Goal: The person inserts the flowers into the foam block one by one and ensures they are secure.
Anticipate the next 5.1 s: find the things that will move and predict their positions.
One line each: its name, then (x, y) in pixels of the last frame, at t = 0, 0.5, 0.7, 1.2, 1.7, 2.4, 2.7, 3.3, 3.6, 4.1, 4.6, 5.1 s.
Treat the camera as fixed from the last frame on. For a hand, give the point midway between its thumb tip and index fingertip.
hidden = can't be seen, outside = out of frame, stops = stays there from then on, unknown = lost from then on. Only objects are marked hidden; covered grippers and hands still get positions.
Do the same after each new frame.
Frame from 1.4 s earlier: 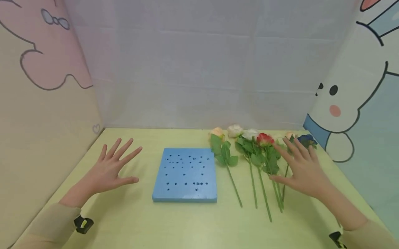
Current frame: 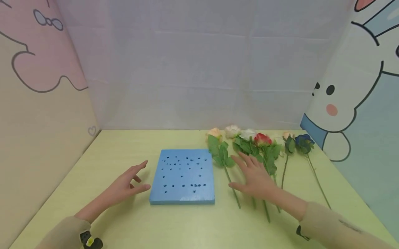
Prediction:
peach rose: (222, 160) (222, 160) (222, 160) (222, 160) (221, 160) (211, 138) (192, 126) (168, 115) (160, 111) (156, 114) (156, 116) (159, 118)
left hand: (147, 174) (150, 176) (151, 178) (155, 182) stops
right hand: (229, 169) (225, 173) (225, 174) (224, 176) (224, 176) (214, 156) (198, 148) (171, 136) (164, 133) (158, 138) (157, 140) (159, 142)

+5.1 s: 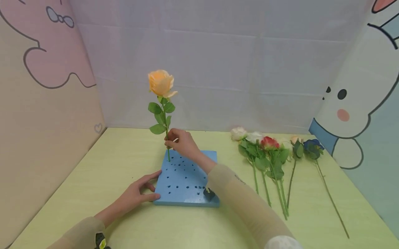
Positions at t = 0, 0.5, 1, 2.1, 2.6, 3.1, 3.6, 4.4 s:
right hand: (164, 142) (163, 144) (166, 144) (165, 146) (164, 144) (169, 143) (186, 144) (229, 158)

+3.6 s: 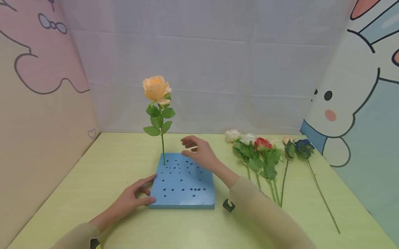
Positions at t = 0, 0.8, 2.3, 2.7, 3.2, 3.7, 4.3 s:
pale pink rose: (247, 164) (247, 164) (243, 164) (238, 165) (231, 166) (232, 164) (228, 149)
right hand: (181, 147) (223, 159) (244, 175) (243, 175) (241, 178) (239, 174) (235, 166)

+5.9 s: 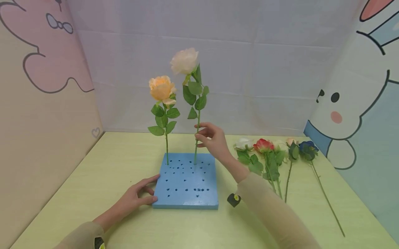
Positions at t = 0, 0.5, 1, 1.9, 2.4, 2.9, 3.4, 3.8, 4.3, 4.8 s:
pale pink rose: (199, 105) (191, 107) (185, 113) (181, 116) (180, 116) (183, 119) stops
right hand: (194, 132) (185, 132) (179, 135) (177, 139) (177, 141) (178, 145) stops

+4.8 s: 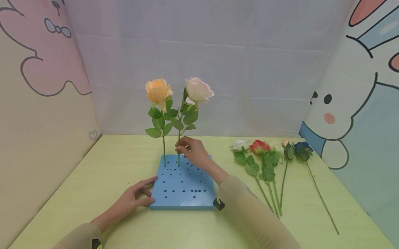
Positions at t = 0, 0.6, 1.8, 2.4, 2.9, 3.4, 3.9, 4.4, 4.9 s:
right hand: (176, 148) (179, 146) (213, 153) (231, 163) (238, 166) (243, 169) (249, 173) (254, 180) (256, 187)

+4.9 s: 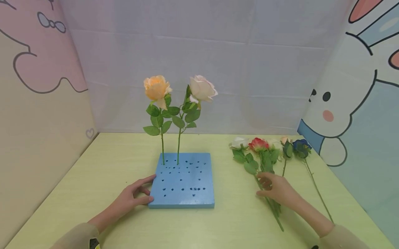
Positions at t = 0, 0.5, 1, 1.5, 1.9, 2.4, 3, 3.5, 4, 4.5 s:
white rose: (252, 172) (251, 171) (246, 171) (244, 161) (243, 152) (235, 140) (210, 126) (197, 120) (194, 113) (192, 113)
right hand: (255, 185) (255, 184) (253, 182) (250, 177) (246, 169) (236, 157) (214, 148) (202, 141) (194, 135) (190, 132)

